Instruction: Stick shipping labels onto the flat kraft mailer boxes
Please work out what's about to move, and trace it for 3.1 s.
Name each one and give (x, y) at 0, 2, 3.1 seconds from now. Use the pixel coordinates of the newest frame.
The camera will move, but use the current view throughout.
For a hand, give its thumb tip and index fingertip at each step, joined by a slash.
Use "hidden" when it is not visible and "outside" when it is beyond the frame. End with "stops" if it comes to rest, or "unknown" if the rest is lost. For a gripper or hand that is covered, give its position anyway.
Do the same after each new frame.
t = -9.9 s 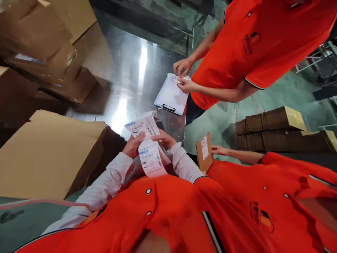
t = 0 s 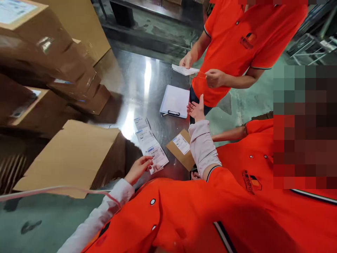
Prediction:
left hand: (155, 160)/(153, 159) (139, 156)/(137, 155) (140, 158)/(138, 156)

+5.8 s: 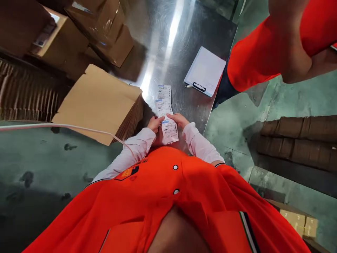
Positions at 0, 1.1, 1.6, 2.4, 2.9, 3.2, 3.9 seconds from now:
strip of white shipping labels: (166, 115) (166, 117) (167, 116) (164, 122) stops

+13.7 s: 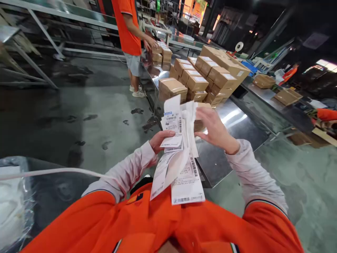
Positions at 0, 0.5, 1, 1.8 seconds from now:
strip of white shipping labels: (177, 149) (160, 133) (127, 112) (138, 112)
left hand: (175, 133)/(180, 131) (160, 126)/(163, 121) (127, 106)/(134, 104) (140, 110)/(144, 109)
right hand: (192, 134)/(191, 117) (161, 130)/(162, 121) (127, 107)/(132, 104) (141, 108)/(146, 106)

